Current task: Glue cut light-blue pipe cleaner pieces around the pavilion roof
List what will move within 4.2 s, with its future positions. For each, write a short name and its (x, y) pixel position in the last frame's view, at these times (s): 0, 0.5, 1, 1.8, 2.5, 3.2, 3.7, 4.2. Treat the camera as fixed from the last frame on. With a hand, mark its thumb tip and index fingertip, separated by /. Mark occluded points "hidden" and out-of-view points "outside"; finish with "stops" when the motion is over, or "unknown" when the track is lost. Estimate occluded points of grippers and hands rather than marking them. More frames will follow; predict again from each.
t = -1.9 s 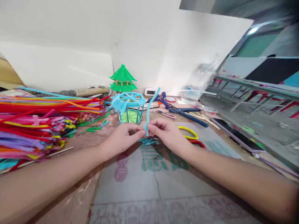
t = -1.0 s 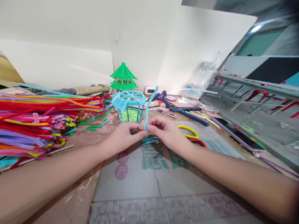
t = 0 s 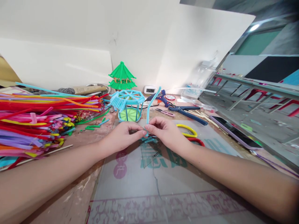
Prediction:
long light-blue pipe cleaner: (149, 108) (148, 107) (146, 108) (147, 108) (146, 107) (143, 105) (142, 102) (146, 105)
red and yellow scissors: (189, 134) (189, 134) (189, 134) (189, 134) (180, 140) (183, 134) (185, 130) (189, 130)
left hand: (147, 132)/(146, 138) (147, 132)/(145, 139) (147, 133)/(147, 138) (148, 134)/(146, 138) (148, 132)/(141, 139) (147, 129)/(140, 136) (145, 128)/(140, 136) (147, 131)/(143, 137)
right hand: (144, 126)/(148, 130) (144, 126)/(148, 130) (143, 127)/(146, 129) (143, 128)/(146, 131) (178, 138)/(170, 134) unknown

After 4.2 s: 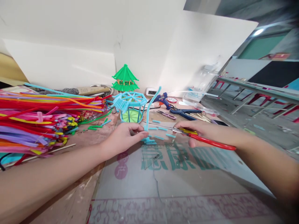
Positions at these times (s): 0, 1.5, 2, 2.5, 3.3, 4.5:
long light-blue pipe cleaner: (149, 107) (152, 113) (152, 120) (152, 120) (146, 119) (153, 117)
short light-blue pipe cleaner piece: (146, 128) (147, 131) (146, 129) (142, 123) (141, 122) (147, 129)
left hand: (148, 133)/(144, 139) (150, 137)/(147, 142) (148, 134)/(144, 139) (144, 127)/(144, 129) (145, 126)/(144, 124) (148, 132)/(147, 138)
right hand: (186, 145)/(174, 133) (181, 145)/(178, 144) (182, 146)/(178, 140) unknown

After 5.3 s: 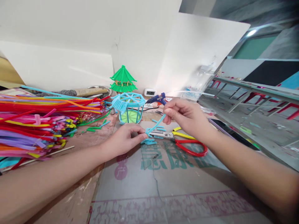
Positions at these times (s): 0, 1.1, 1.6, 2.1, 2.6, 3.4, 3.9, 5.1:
long light-blue pipe cleaner: (158, 123) (151, 116) (150, 116) (150, 116) (149, 117) (147, 119) (147, 120) (153, 121)
left hand: (148, 135)/(146, 140) (147, 132)/(146, 140) (147, 133)/(146, 140) (145, 133)/(144, 140) (147, 134)/(145, 141) (147, 136)/(145, 143) (146, 135)/(145, 143) (150, 141)/(146, 147)
right hand: (164, 110)/(166, 114) (147, 130)/(150, 132) (146, 130)/(150, 133) (146, 129)/(149, 131) (146, 131)/(149, 133) (145, 132)/(147, 133) (145, 131)/(148, 134) (148, 130)/(150, 129)

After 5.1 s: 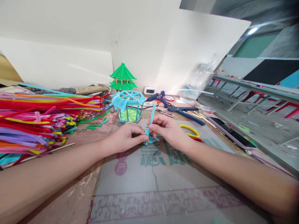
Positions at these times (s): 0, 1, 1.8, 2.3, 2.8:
red and yellow scissors: (191, 134) (191, 134) (191, 134) (179, 136) (175, 134)
right hand: (147, 127)/(149, 126) (147, 127)/(148, 129) (145, 129)/(149, 132) (178, 134)/(172, 129) (180, 137)/(167, 131)

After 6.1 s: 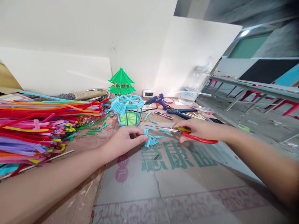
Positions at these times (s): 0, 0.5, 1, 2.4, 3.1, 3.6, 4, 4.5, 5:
long light-blue pipe cleaner: (147, 116) (147, 116) (147, 116) (152, 123) (149, 125) stops
red and yellow scissors: hidden (179, 137) (186, 134) stops
left hand: (147, 137)/(144, 143) (145, 131)/(143, 137) (144, 132)/(143, 132) (146, 131)/(146, 134) (146, 134)/(146, 138) (147, 134)/(144, 139) stops

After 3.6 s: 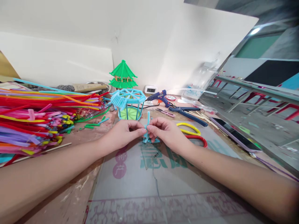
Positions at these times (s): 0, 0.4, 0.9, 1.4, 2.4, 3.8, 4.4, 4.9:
red and yellow scissors: (189, 133) (189, 133) (189, 133) (189, 133) (189, 133) (189, 133) (189, 133) (181, 135)
right hand: (146, 127)/(149, 129) (146, 126)/(149, 128) (146, 126)/(149, 127) (146, 127)/(149, 126) (146, 126)/(149, 127) (146, 127)/(150, 131) (167, 131)/(161, 128) (189, 138)/(172, 128)

